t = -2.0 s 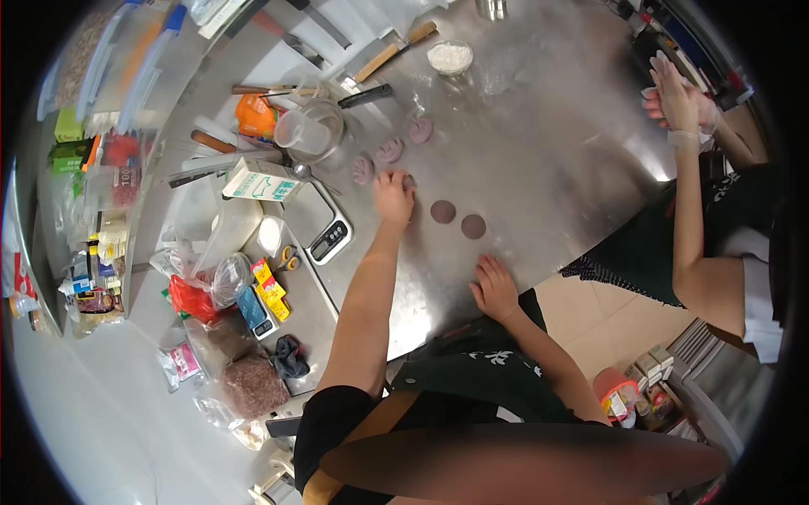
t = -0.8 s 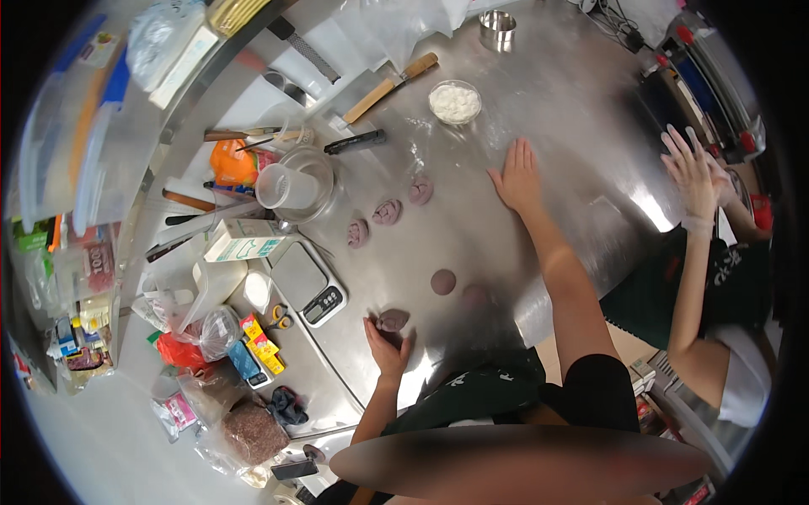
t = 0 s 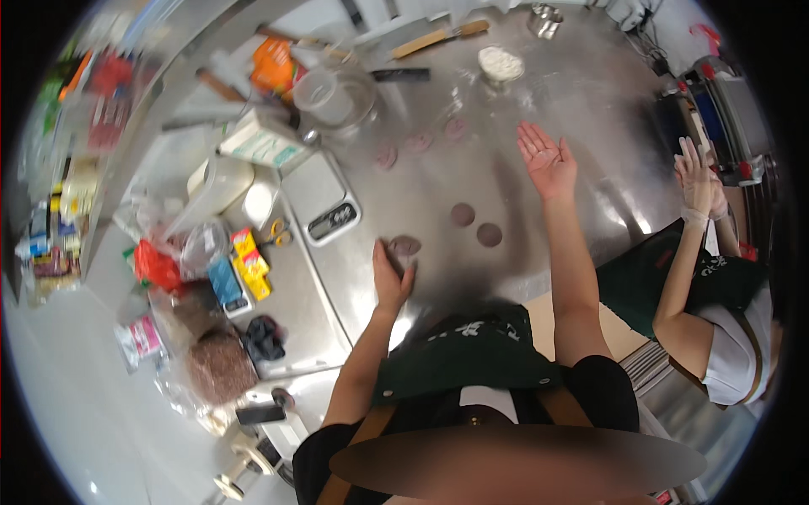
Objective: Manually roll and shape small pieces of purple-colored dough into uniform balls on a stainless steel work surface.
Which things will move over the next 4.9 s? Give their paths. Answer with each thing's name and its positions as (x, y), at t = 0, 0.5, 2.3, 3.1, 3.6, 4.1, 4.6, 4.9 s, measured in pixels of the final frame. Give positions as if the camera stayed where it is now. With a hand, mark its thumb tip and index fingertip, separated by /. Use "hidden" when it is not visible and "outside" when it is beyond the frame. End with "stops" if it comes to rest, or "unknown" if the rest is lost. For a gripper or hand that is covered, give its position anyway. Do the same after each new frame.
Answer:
purple dough piece: (403, 246) (408, 239) (414, 237) (413, 238) (419, 237) (435, 260) (434, 268) (434, 267)
left hand: (412, 265)/(379, 241) (407, 271)/(401, 242) (411, 270)/(405, 235) (394, 243)/(390, 228) (412, 237)/(402, 231) (432, 255)/(425, 242) (431, 265)/(427, 250) (430, 270)/(420, 252)
right hand: (561, 135)/(530, 123) (420, 268)/(411, 237) (419, 279)/(411, 241) (421, 272)/(417, 240) (429, 244)/(432, 230) (458, 274)/(457, 268) (422, 224)/(423, 218) (428, 229)/(427, 221)

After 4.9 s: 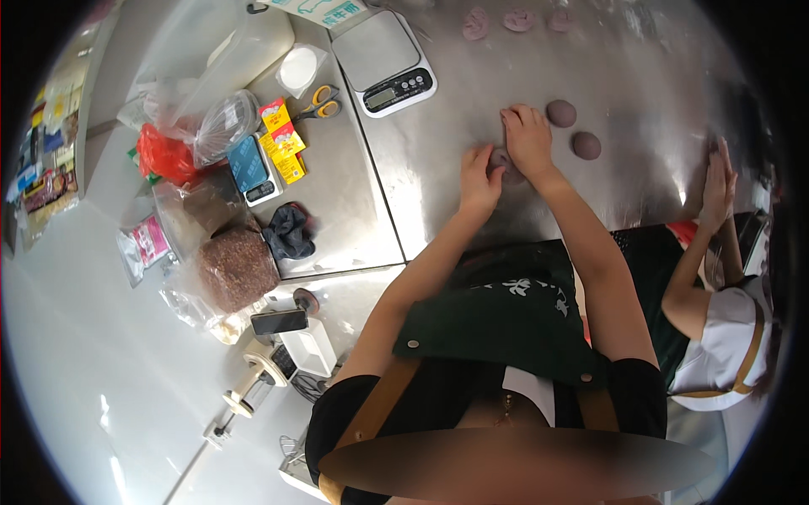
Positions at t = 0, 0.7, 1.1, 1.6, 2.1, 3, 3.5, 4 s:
right hand: (506, 121)/(505, 112) (514, 147)/(515, 131) (506, 121)/(505, 105) (508, 124)/(510, 109) (503, 120)/(509, 105) (527, 144)/(530, 131) (526, 122)/(528, 109) (521, 126)/(527, 114)

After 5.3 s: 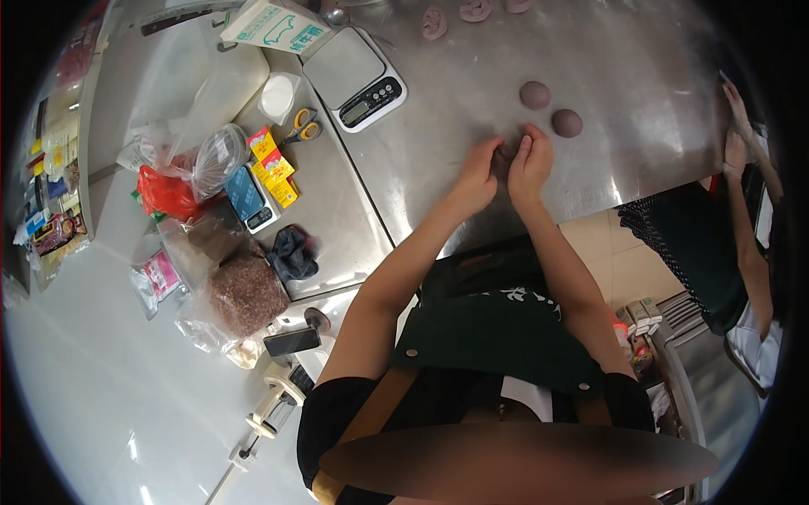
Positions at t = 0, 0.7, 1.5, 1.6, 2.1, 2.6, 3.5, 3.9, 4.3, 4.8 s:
purple dough piece: (504, 160) (495, 166) (487, 171) (494, 166) (498, 176) (502, 180) (489, 161) (492, 172) (495, 174) (502, 180)
left hand: (486, 175)/(498, 138) (489, 200)/(485, 154) (488, 197)/(485, 154) (492, 200)/(485, 157) (490, 206)/(488, 162) (491, 207)/(492, 165) (488, 198)/(476, 151) (487, 202)/(485, 156) (488, 205)/(485, 160) (494, 201)/(496, 161)
right hand: (522, 137)/(525, 125) (515, 136)/(516, 121) (503, 132)/(506, 118) (506, 134)/(509, 120) (511, 138)/(514, 125) (513, 147)/(516, 134) (504, 130)/(504, 116) (507, 135)/(509, 121) (514, 141)/(515, 128) (521, 150)/(522, 137)

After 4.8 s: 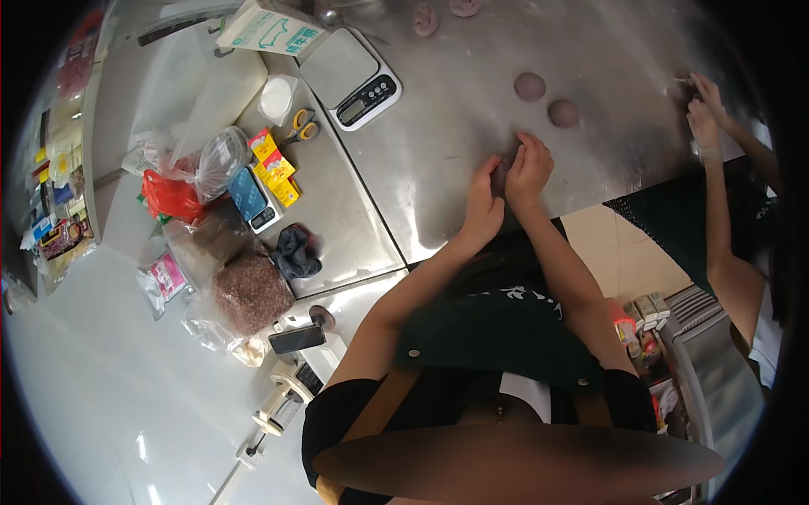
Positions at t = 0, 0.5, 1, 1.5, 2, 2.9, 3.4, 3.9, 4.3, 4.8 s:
purple dough piece: (501, 174) (488, 162) (492, 164) (495, 173) (498, 178) (490, 153) (491, 163) (496, 171) (498, 175) (493, 160)
left hand: (493, 196)/(494, 156) (489, 190)/(477, 147) (492, 196)/(482, 152) (493, 204)/(484, 161) (495, 209)/(488, 165) (486, 186)/(474, 144) (489, 195)/(481, 151) (491, 202)/(484, 160) (496, 201)/(490, 159) (494, 195)/(480, 152)
right hand: (518, 144)/(519, 130) (504, 122)/(501, 112) (505, 127)/(505, 115) (506, 134)/(506, 121) (511, 143)/(511, 131) (507, 120)/(507, 107) (509, 127)/(507, 115) (513, 139)/(513, 126) (512, 137)/(511, 127) (506, 123)/(504, 110)

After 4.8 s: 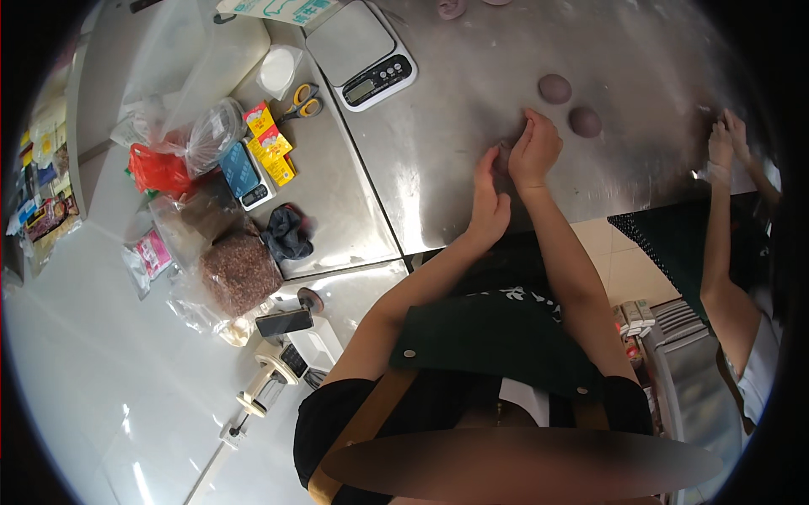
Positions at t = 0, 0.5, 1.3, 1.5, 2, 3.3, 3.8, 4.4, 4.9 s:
purple dough piece: (503, 158) (506, 169) (511, 177) (506, 156) (504, 159) (504, 159) (506, 166) (506, 160) (510, 157)
right hand: (522, 122)/(521, 109) (524, 138)/(523, 125) (529, 143)/(530, 127) (527, 124)/(526, 111) (521, 123)/(522, 111) (524, 123)/(524, 110) (526, 135)/(525, 123) (524, 117)/(524, 107) (528, 119)/(528, 107)

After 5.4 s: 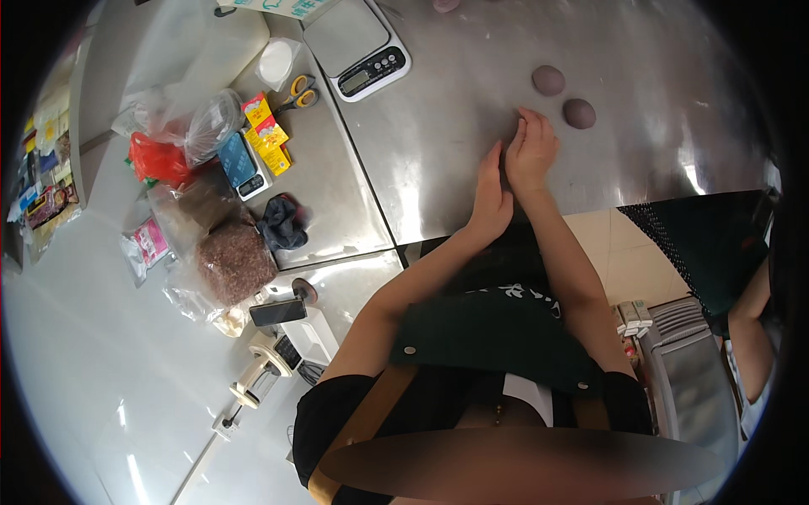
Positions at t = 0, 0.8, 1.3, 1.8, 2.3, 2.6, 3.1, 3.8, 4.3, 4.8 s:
right hand: (522, 123)/(522, 110) (514, 109)/(514, 96) (519, 118)/(519, 105) (523, 135)/(523, 121) (523, 110)/(522, 97) (524, 116)/(524, 103) (523, 128)/(525, 115) (535, 131)/(534, 120) (522, 124)/(520, 111) (524, 137)/(525, 122)

